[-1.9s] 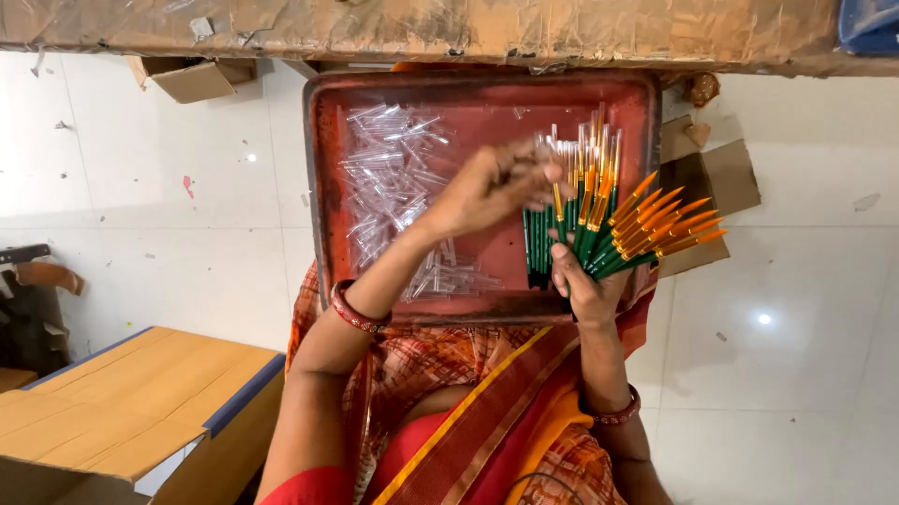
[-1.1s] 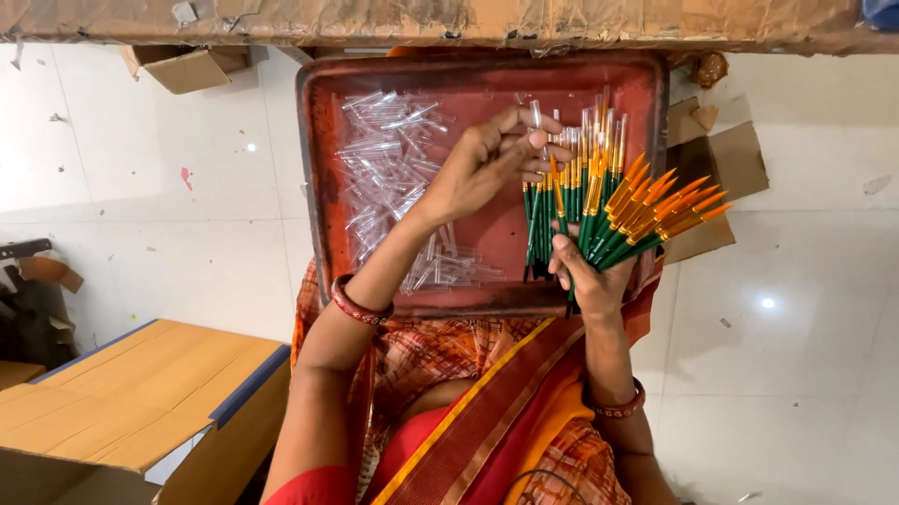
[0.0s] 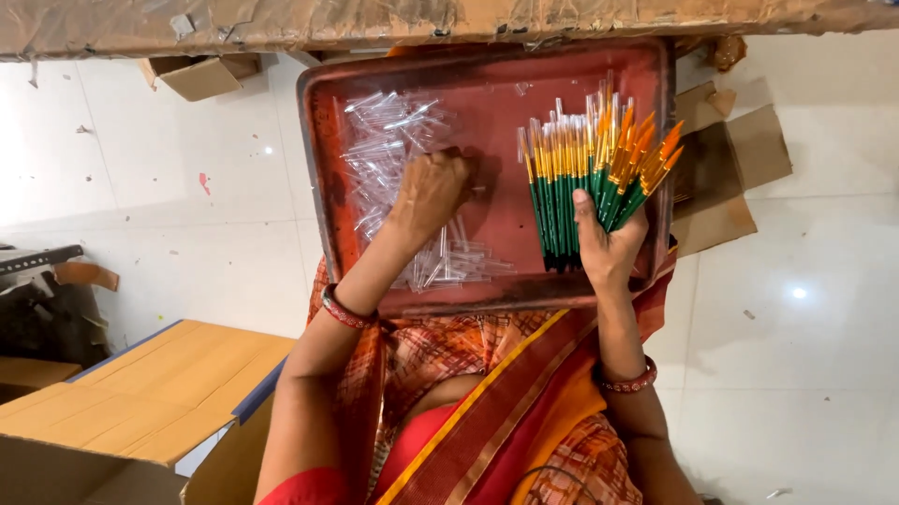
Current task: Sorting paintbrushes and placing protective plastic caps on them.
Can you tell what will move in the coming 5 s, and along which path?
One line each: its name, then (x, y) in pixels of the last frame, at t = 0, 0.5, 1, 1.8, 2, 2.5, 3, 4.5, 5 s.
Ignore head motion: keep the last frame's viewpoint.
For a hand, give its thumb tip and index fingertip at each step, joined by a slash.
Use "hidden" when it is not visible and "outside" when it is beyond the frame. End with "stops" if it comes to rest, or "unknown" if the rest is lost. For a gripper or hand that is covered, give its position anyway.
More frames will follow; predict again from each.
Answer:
bunch of green paintbrushes with orange bristles: (627, 191) (631, 216) (619, 215) (618, 191) (625, 198) (630, 215) (605, 198) (643, 185) (637, 214)
clear plastic cap: hidden (536, 121) (547, 160) hidden hidden hidden hidden hidden hidden
clear plastic cap: hidden hidden hidden hidden hidden (512, 113) (542, 142) hidden hidden
left hand: (472, 189)/(459, 173) (530, 142)/(553, 130) (553, 167)/(550, 171) (441, 147)/(442, 140) (462, 152)/(458, 149) (500, 114)/(527, 105) (546, 151)/(550, 134) (505, 204)/(504, 195) (527, 117)/(551, 108)
right hand: (582, 194)/(589, 201) (566, 224)/(564, 210) (558, 221)/(568, 212) (577, 202)/(588, 185) (581, 207)/(575, 203) (560, 231)/(561, 223) (574, 198)/(578, 197) (610, 189)/(621, 191) (571, 226)/(574, 215)

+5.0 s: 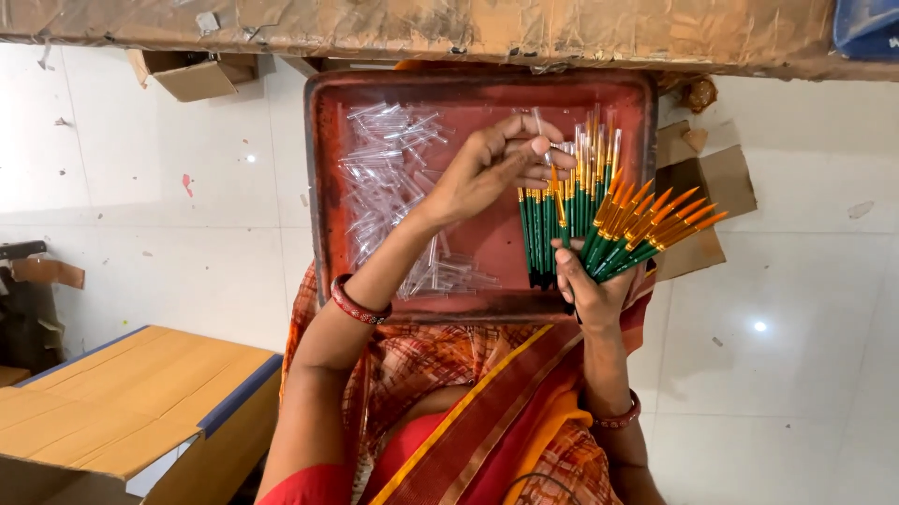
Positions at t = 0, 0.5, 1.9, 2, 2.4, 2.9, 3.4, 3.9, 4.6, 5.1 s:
bunch of green paintbrushes with orange bristles: (628, 244) (600, 238) (583, 206) (586, 206) (596, 196) (610, 182) (622, 190) (620, 239) (594, 218) (615, 232)
clear plastic cap: (541, 133) (552, 177) hidden hidden hidden hidden hidden hidden hidden hidden
clear plastic cap: hidden hidden hidden hidden hidden hidden hidden (534, 126) (547, 164) (546, 130)
left hand: (537, 147)/(558, 141) (560, 190)/(551, 186) (440, 105)/(434, 102) (435, 123)/(432, 122) (442, 138)/(442, 139) (504, 202)/(494, 198) (498, 250)/(488, 242) (536, 144)/(555, 134) (551, 177)/(546, 166) (542, 146)/(565, 141)
right hand: (566, 251)/(569, 241) (569, 235)/(574, 230) (554, 218)/(541, 213) (558, 216)/(545, 209) (563, 202)/(548, 194) (572, 192)/(558, 180) (581, 198)/(568, 183) (562, 243)/(562, 236) (580, 221)/(590, 225) (573, 242)/(568, 237)

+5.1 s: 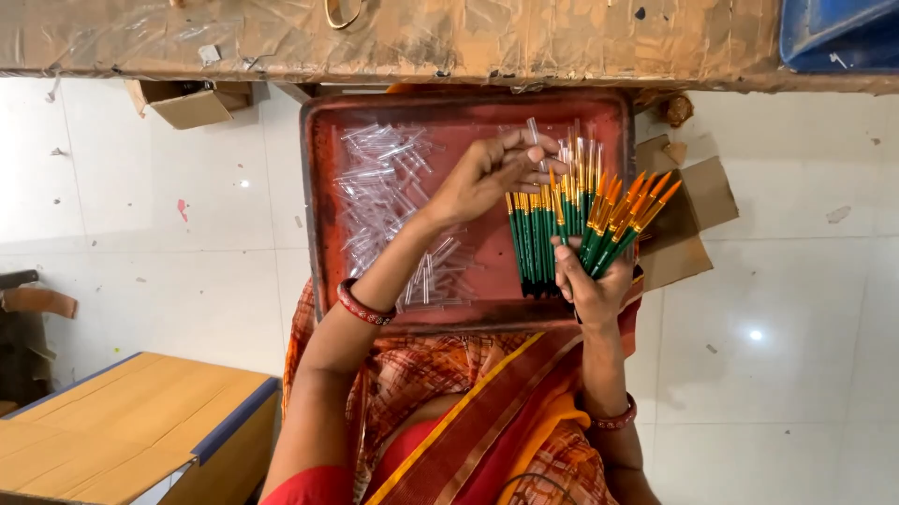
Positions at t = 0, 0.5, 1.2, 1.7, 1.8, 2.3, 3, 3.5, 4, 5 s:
bunch of green paintbrushes with orange bristles: (607, 236) (591, 234) (601, 214) (599, 240) (599, 243) (609, 221) (615, 211) (613, 211) (588, 236) (598, 228)
few clear plastic caps: hidden hidden hidden hidden hidden hidden hidden hidden (506, 149) (532, 151)
left hand: (533, 154)/(555, 150) (552, 189)/(545, 192) (459, 167)/(460, 173) (519, 142)/(539, 139) (517, 146)/(537, 147) (504, 207)/(495, 188) (468, 260)/(460, 239) (437, 203)/(455, 198) (497, 152)/(517, 152) (530, 162)/(547, 155)
right hand: (566, 247)/(562, 242) (564, 237)/(559, 235) (575, 229)/(564, 215) (548, 256)/(544, 248) (549, 257)/(545, 249) (583, 228)/(587, 223) (582, 224)/(574, 209) (578, 226)/(564, 214) (541, 254)/(535, 250) (565, 243)/(557, 238)

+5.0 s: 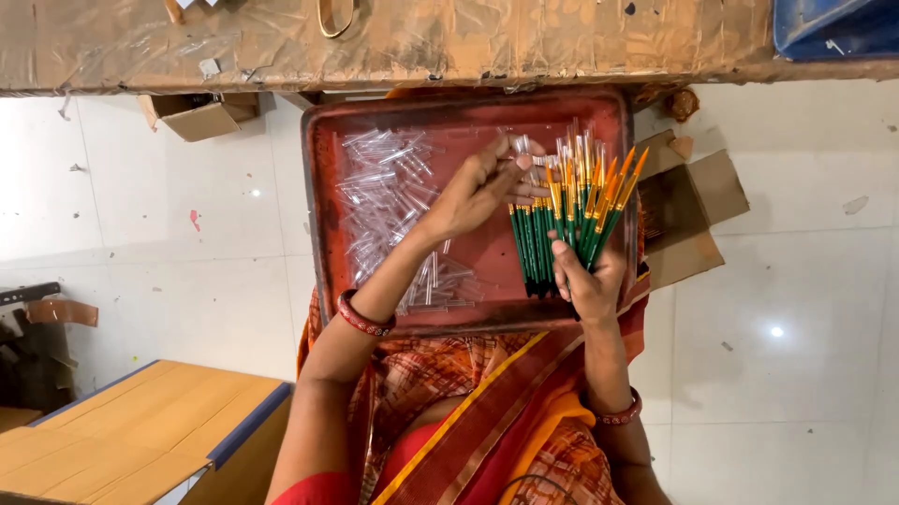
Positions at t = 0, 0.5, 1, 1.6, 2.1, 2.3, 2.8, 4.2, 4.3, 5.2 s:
bunch of green paintbrushes with orange bristles: (594, 224) (592, 227) (598, 216) (587, 227) (648, 206) (605, 214) (584, 238) (585, 220) (582, 225) (614, 203)
few clear plastic caps: (524, 151) (537, 163) (534, 165) (543, 181) hidden hidden hidden hidden hidden hidden
left hand: (522, 162)/(539, 155) (531, 177)/(545, 166) (534, 182)/(544, 168) (532, 182)/(547, 187) (463, 235)/(451, 223) (497, 209)/(488, 201) (512, 165)/(533, 157) (502, 197)/(499, 187) (507, 177)/(520, 164) (536, 200)/(535, 193)
right hand: (562, 241)/(554, 236) (556, 242)/(552, 237) (573, 231)/(560, 222) (556, 247)/(543, 243) (623, 218)/(620, 201) (589, 232)/(578, 217) (547, 263)/(539, 255) (565, 233)/(550, 224) (549, 248)/(539, 238) (599, 215)/(593, 199)

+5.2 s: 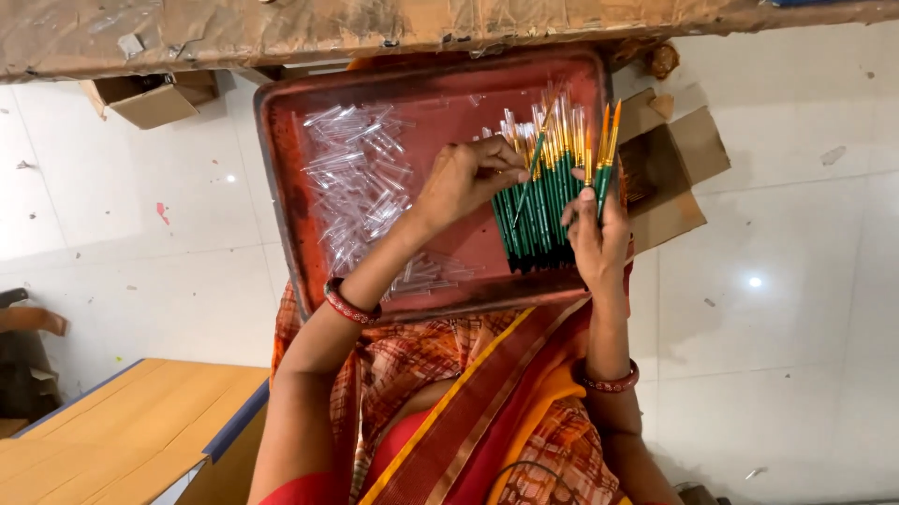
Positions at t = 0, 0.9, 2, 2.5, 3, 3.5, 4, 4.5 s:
bunch of green paintbrushes with orange bristles: (600, 175) (590, 189) (542, 206) (556, 230) (577, 200) (541, 215) (530, 206) hidden
clear plastic cap: hidden hidden (467, 151) (484, 136) (516, 154) (508, 120) (514, 160) hidden
left hand: (519, 175)/(518, 168) (518, 221)/(505, 215) (466, 154)/(471, 151) (475, 128)/(494, 122) (518, 169)/(513, 141) (499, 128)/(521, 118) (495, 179)/(499, 155) (516, 225)/(488, 226)
right hand: (585, 189)/(578, 172) (586, 200)/(584, 189) (538, 225)/(522, 220) (532, 238)/(519, 229) (560, 199)/(566, 185) (542, 235)/(529, 228) (531, 222)/(520, 216) (578, 201)/(586, 193)

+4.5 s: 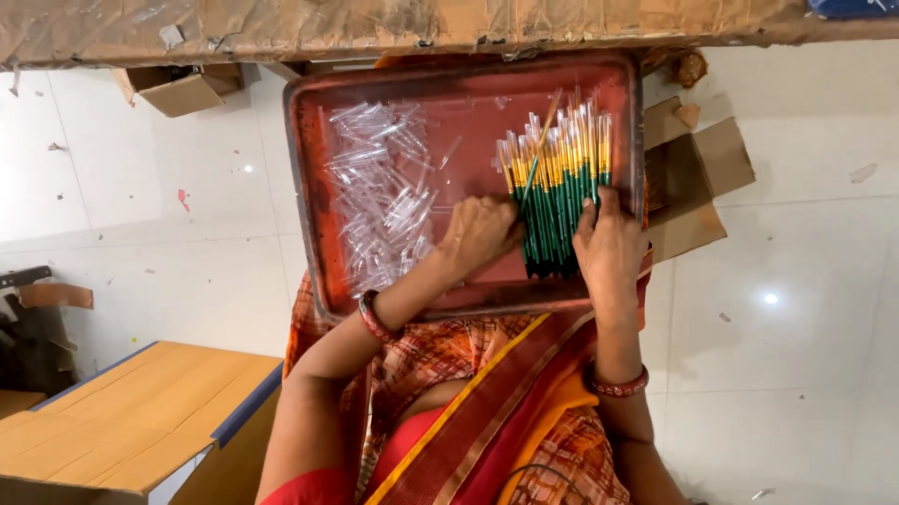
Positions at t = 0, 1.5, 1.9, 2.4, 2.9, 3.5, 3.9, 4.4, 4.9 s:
bundle of capped green paintbrushes: (562, 185) (571, 196) (599, 194) (587, 197) (520, 121) (550, 210) hidden outside outside
left hand: (525, 221)/(497, 222) (513, 158)/(496, 117) (626, 226)/(614, 132) (590, 216)/(588, 157) (571, 142)/(571, 77) (582, 242)/(643, 155) (613, 116)/(672, 107) (583, 284)/(585, 276) (585, 284)/(587, 275)
right hand: (589, 200)/(597, 193) (552, 227)/(593, 178) (532, 211)/(565, 175) (535, 191)/(545, 169) (525, 228)/(558, 242) (507, 325)/(504, 313) unknown

